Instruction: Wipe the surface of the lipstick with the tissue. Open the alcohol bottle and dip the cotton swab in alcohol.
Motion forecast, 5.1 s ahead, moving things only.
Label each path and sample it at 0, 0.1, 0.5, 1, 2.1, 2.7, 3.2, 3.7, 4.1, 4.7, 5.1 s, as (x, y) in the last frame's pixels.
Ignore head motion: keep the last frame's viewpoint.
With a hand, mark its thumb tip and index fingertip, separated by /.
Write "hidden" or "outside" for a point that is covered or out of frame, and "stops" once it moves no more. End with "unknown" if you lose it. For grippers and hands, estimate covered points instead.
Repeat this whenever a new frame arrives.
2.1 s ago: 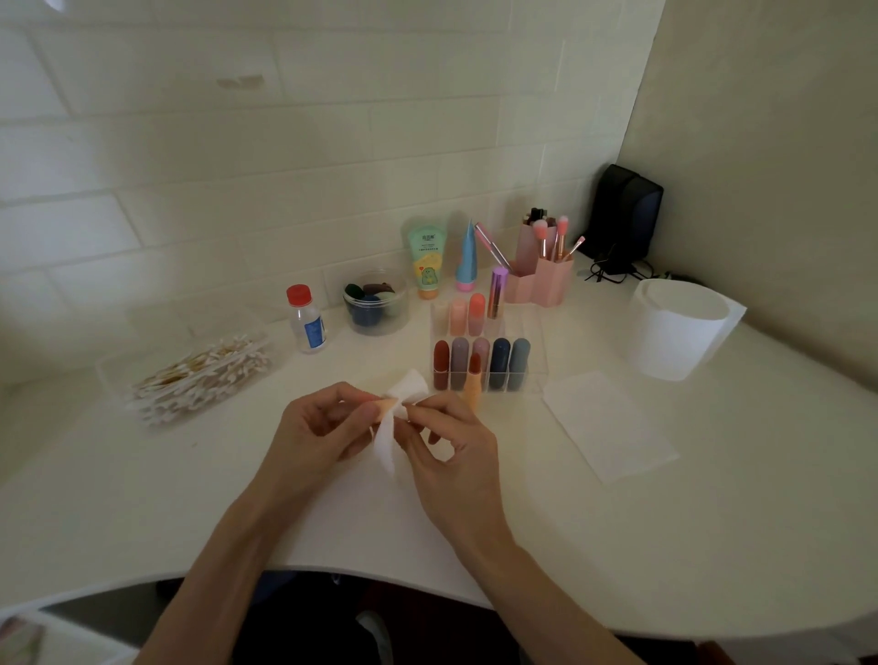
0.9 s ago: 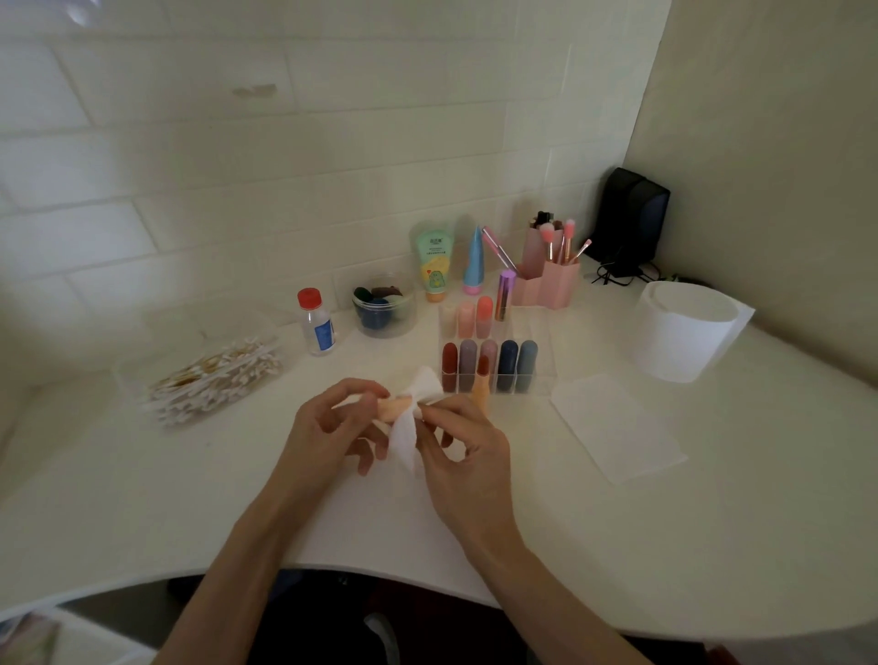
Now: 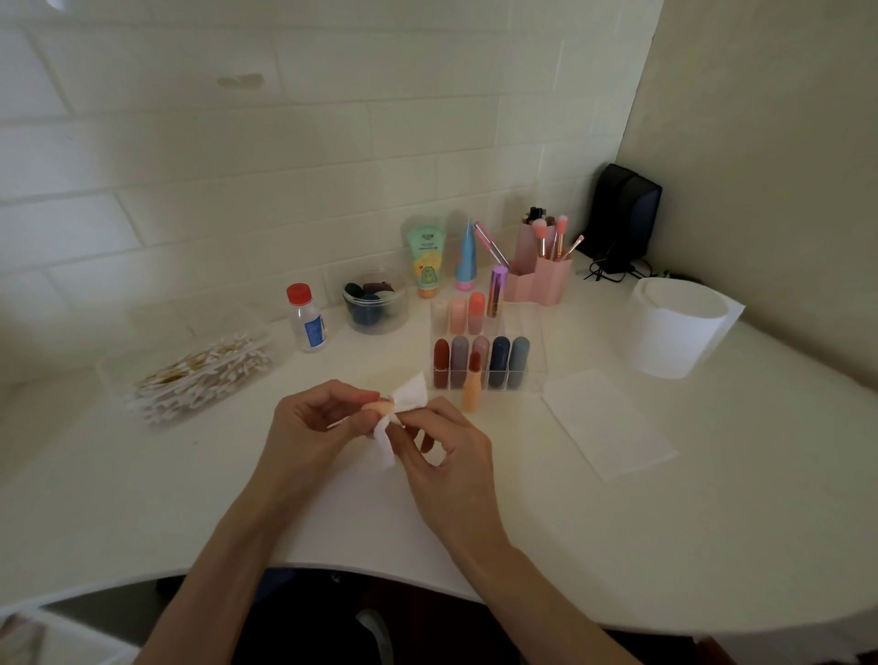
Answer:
peach lipstick cap: (381, 409) (383, 406) (382, 408) (386, 409) (368, 392) (380, 391) stops
white creased tissue: (398, 407) (396, 408) (400, 404) (399, 410) (483, 478) (491, 478) stops
clear alcohol bottle with blue label: (309, 326) (309, 326) (309, 326) (309, 326) (309, 326) (309, 326) (309, 326) (309, 318) (335, 310) (433, 408) (431, 439)
red bottle cap: (299, 293) (299, 293) (299, 293) (299, 293) (299, 293) (299, 293) (299, 293) (300, 292) (318, 278) (459, 383) (459, 404)
left hand: (375, 414)/(380, 402) (375, 409)/(381, 398) (379, 413)/(381, 404) (378, 418)/(386, 402) (369, 398)/(372, 382) (379, 394)/(383, 352) (323, 335)/(301, 306) (326, 313)/(283, 302) (373, 313)/(320, 274) (485, 437)/(441, 366) (467, 459)/(455, 411)
right hand: (392, 422)/(387, 422) (394, 422)/(393, 418) (395, 424)/(391, 419) (397, 424)/(393, 419) (475, 451)/(475, 425) (473, 444)/(477, 446) (470, 425)/(474, 429) (466, 420)/(460, 420) (470, 371)/(462, 365) (433, 387)/(452, 375) (455, 410)/(431, 384)

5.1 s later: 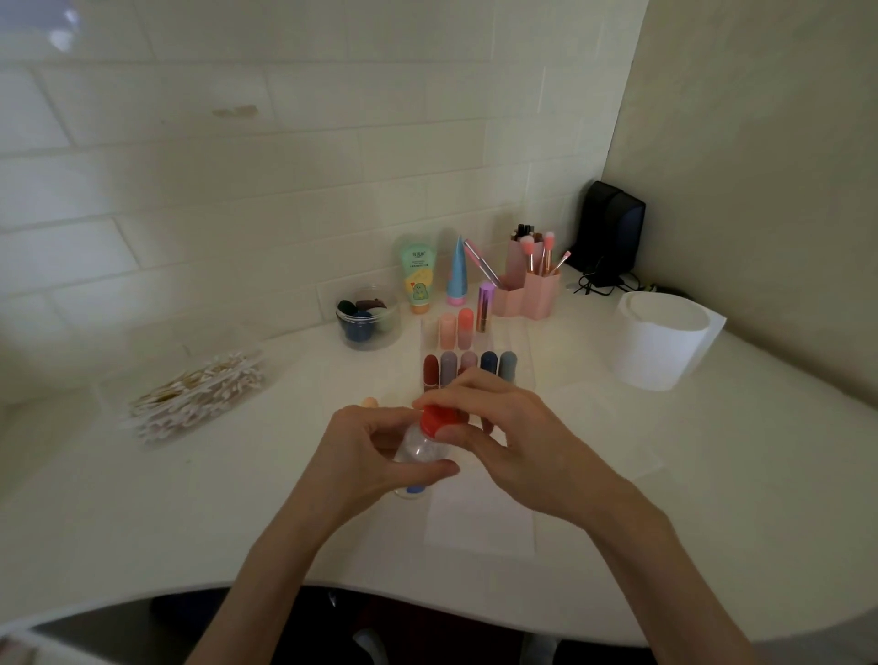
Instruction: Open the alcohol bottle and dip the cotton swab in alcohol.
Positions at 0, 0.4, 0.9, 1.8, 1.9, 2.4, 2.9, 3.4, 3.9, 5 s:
red bottle cap: (442, 420) (444, 422) (452, 408) (486, 468) stops
wooden cotton swab: hidden hidden hidden hidden hidden hidden hidden hidden (141, 345) (407, 402)
left hand: (453, 473)/(442, 426) (457, 471)/(445, 416) (458, 462)/(455, 422) (424, 461)/(422, 431) (422, 460)/(420, 430) (401, 477)/(393, 412) (154, 371)/(172, 360) (174, 391)/(176, 385) (169, 342)/(160, 344) (412, 411)/(403, 375)
right hand: (440, 425)/(417, 400) (438, 438)/(426, 407) (451, 425)/(432, 395) (464, 475)/(482, 451) (466, 461)/(483, 446) (472, 439)/(478, 438) (476, 455)/(478, 455) (455, 458)/(461, 454) (457, 454)/(463, 451) (423, 430)/(415, 382)

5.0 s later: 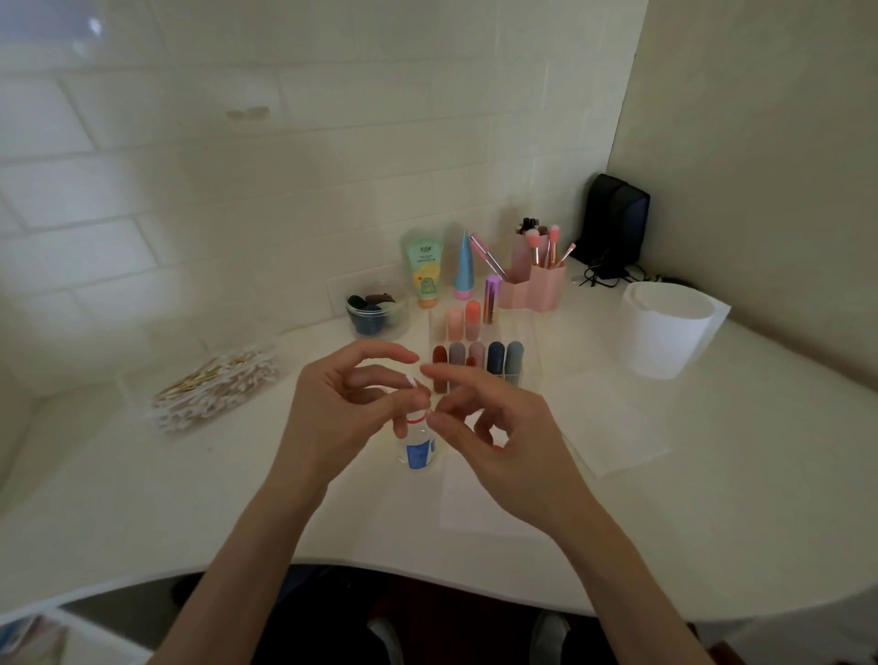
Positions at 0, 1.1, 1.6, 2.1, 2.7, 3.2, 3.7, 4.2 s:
clear alcohol bottle with blue label: (417, 441) (418, 432) (438, 409) (435, 421) stops
wooden cotton swab: (418, 388) (456, 386) (464, 378) (475, 396) (467, 405) (471, 395) (463, 401) (462, 401)
left hand: (423, 396)/(414, 363) (427, 455)/(414, 419) (447, 435)/(434, 391) stops
right hand: (433, 415)/(426, 369) (490, 370)/(486, 359) (481, 364)/(477, 352) (488, 389)/(482, 381) (491, 394)/(479, 398) (482, 383)/(485, 386) (470, 387)/(481, 398) (467, 386)/(482, 394)

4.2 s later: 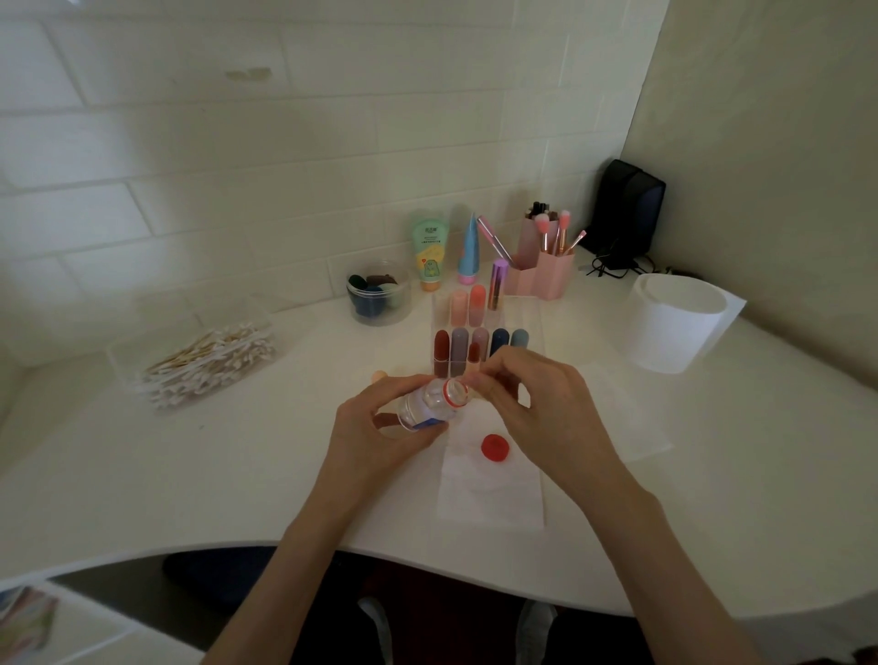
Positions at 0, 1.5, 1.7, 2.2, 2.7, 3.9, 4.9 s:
wooden cotton swab: (465, 388) (473, 385) (484, 376) (487, 370) (484, 373) stops
right hand: (471, 372)/(485, 381) (494, 376)/(486, 379) (517, 367)/(509, 368) (520, 365)/(515, 359) (515, 373)/(503, 366) (508, 382)/(500, 373) (504, 387)/(503, 383)

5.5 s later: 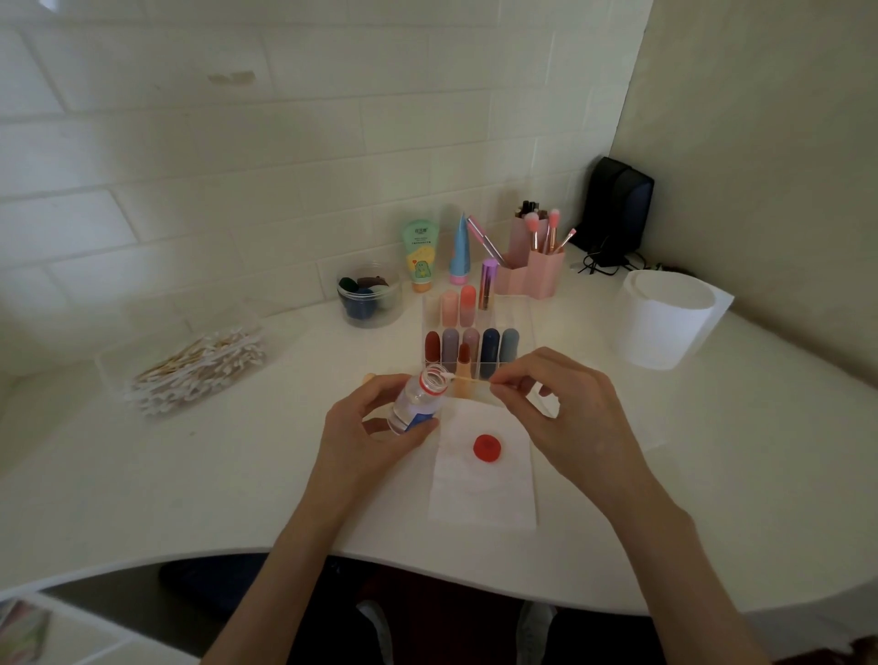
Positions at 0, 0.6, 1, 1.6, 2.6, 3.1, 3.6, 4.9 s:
red bottle cap: (487, 447) (487, 447) (487, 447) (487, 447) (487, 447) (487, 441) (451, 387) (445, 359)
wooden cotton swab: (476, 380) (473, 383) (543, 376) (601, 406) stops
left hand: (428, 417)/(413, 377) (430, 418)/(415, 376) (432, 423)/(416, 376) (432, 428)/(419, 379) (434, 427)/(417, 381) (434, 428)/(419, 382) (437, 436)/(431, 388) (453, 419)/(428, 376)
right hand: (499, 390)/(498, 385) (495, 397)/(492, 390) (560, 392)/(555, 389) (617, 420)/(611, 421) (455, 384)/(476, 373) (469, 443)/(480, 427) (453, 396)/(437, 363) (429, 364)/(446, 348)

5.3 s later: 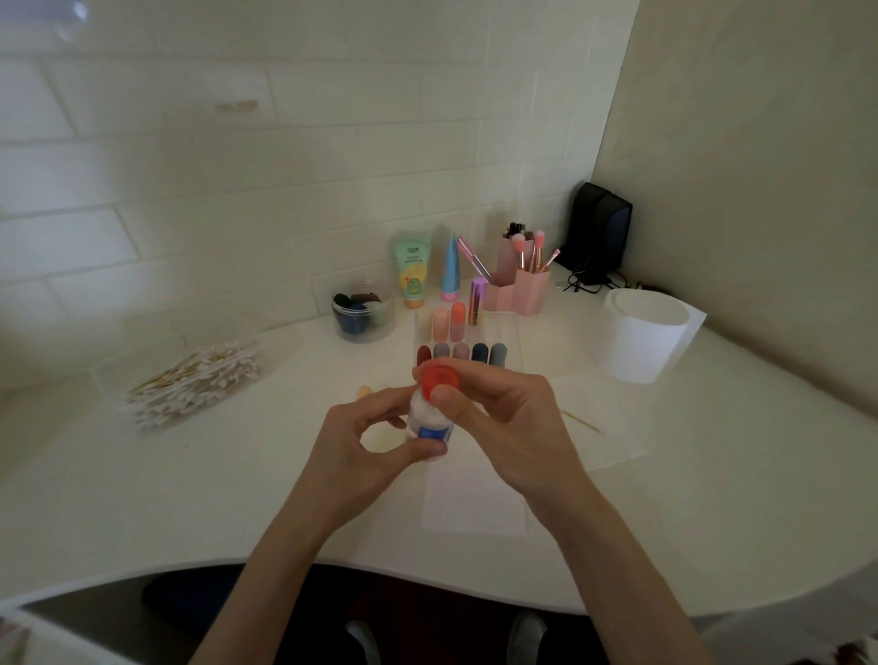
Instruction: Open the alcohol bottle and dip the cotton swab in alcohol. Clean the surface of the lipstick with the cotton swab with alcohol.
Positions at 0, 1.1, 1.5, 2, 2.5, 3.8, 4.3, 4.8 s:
clear alcohol bottle with blue label: (431, 417) (318, 329) (316, 325) (323, 327) stops
red bottle cap: (439, 381) (310, 302) (309, 299) (318, 297) stops
wooden cotton swab: (582, 421) (582, 421) (582, 421) (579, 417) (577, 413) (493, 356) (476, 382) (478, 388)
red lipstick in peach tube: (457, 385) (457, 385) (457, 385) (457, 385) (457, 385) (462, 366) (457, 376) (460, 379)
left hand: (443, 444)/(439, 391) (332, 335)/(311, 327) (330, 337)/(288, 306) (322, 313)/(311, 274) (402, 389)/(417, 362) (473, 390)/(474, 389) (466, 398)/(469, 393) (470, 415)/(478, 395)
right hand: (440, 392)/(428, 366) (445, 372)/(442, 350) (461, 374)/(458, 355) (506, 378)/(503, 356) (586, 419)/(587, 418) (504, 366)/(493, 364) (484, 389)/(476, 387) (483, 393)/(470, 378)

